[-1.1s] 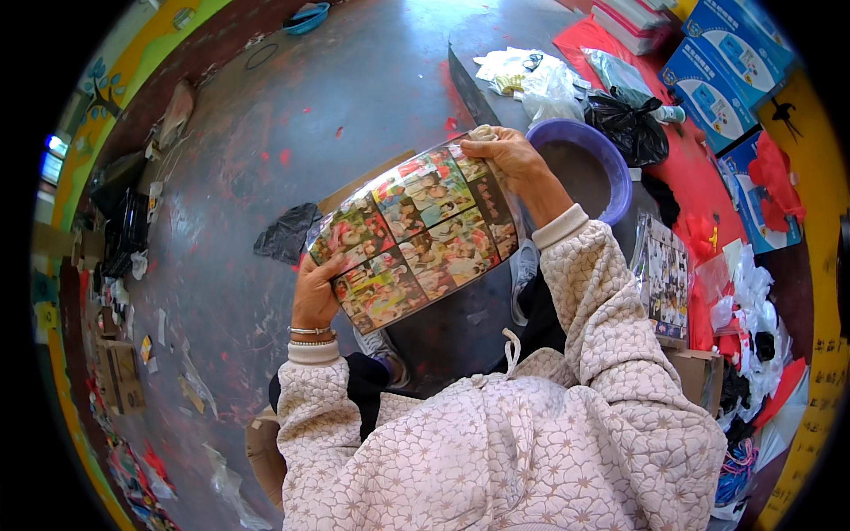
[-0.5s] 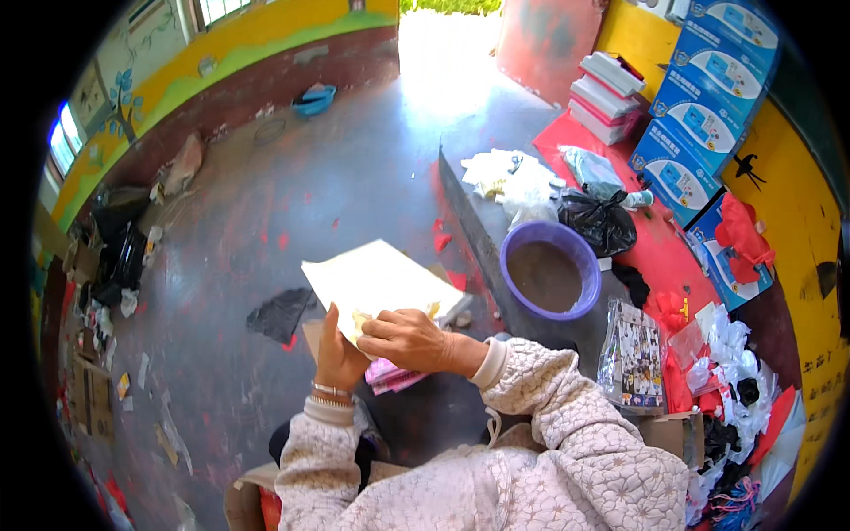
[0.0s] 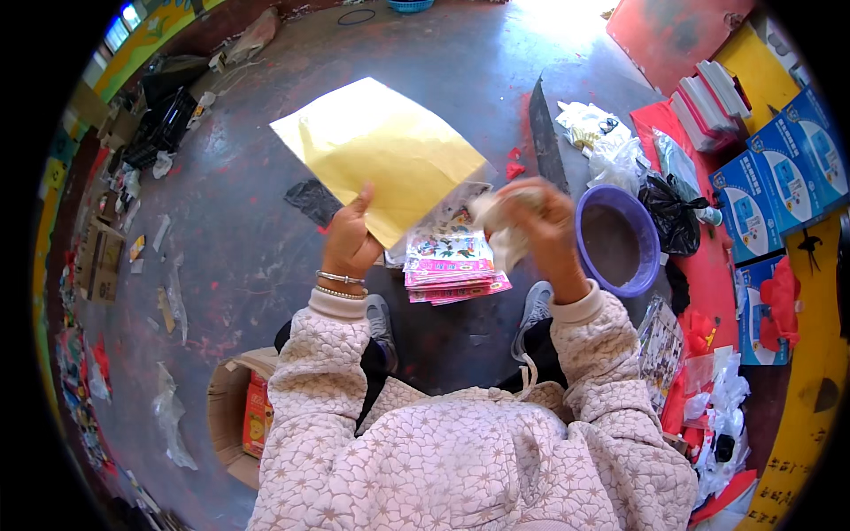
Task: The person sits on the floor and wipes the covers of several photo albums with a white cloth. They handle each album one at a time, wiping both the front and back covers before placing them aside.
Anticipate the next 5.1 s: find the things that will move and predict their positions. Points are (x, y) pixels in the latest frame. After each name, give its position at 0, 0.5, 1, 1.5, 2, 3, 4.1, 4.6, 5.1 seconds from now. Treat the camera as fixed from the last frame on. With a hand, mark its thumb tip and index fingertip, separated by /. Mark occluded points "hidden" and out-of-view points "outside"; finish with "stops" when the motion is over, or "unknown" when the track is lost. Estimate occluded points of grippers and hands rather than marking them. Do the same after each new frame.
photo collage sheet with yellow back in plastic sleeve: (379, 153) (428, 170) (454, 201) (468, 231) (447, 242) (455, 237) (459, 259) (457, 251) (442, 260)
white wiping cloth: (502, 223) (510, 160) (520, 190) (529, 218) (522, 207) (553, 175) (529, 181) (526, 180) (530, 218)
left hand: (369, 183)/(390, 173) (417, 230)/(428, 203) (389, 198)/(417, 193) (385, 189)/(397, 156) (409, 214)/(418, 165) (419, 230)/(432, 167) (413, 229)/(428, 176) (412, 216)/(424, 195) (415, 218)/(423, 199)
right hand: (506, 211)/(501, 200) (512, 180)/(514, 166) (517, 191)/(514, 161) (522, 182)/(513, 185) (523, 168)/(520, 168) (565, 140)/(558, 141) (502, 179)/(500, 184) (506, 173)/(501, 187) (472, 202)/(468, 194)

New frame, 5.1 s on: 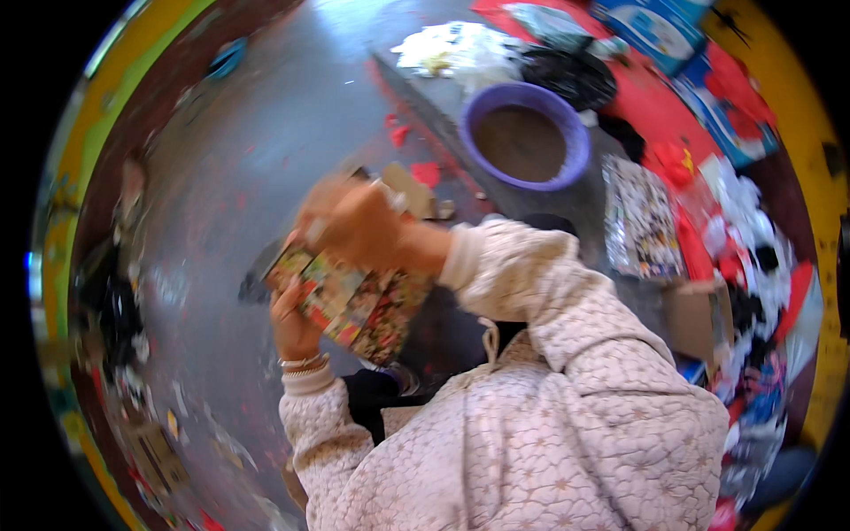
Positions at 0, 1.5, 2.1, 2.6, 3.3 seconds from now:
photo collage sheet with yellow back in plastic sleeve: (352, 289) (336, 263) (349, 253) (357, 267) (340, 275)
white wiping cloth: (390, 200) (393, 181) (378, 186) (405, 128) (417, 165)
left hand: (302, 275)/(300, 252) (259, 268)/(268, 247) (286, 294)/(285, 243) (316, 279)/(300, 242) (291, 295)/(278, 251)
right hand: (327, 231)/(316, 229) (364, 139)/(360, 158) (357, 171)/(348, 177) (393, 93)/(387, 98) (396, 131)/(395, 152)

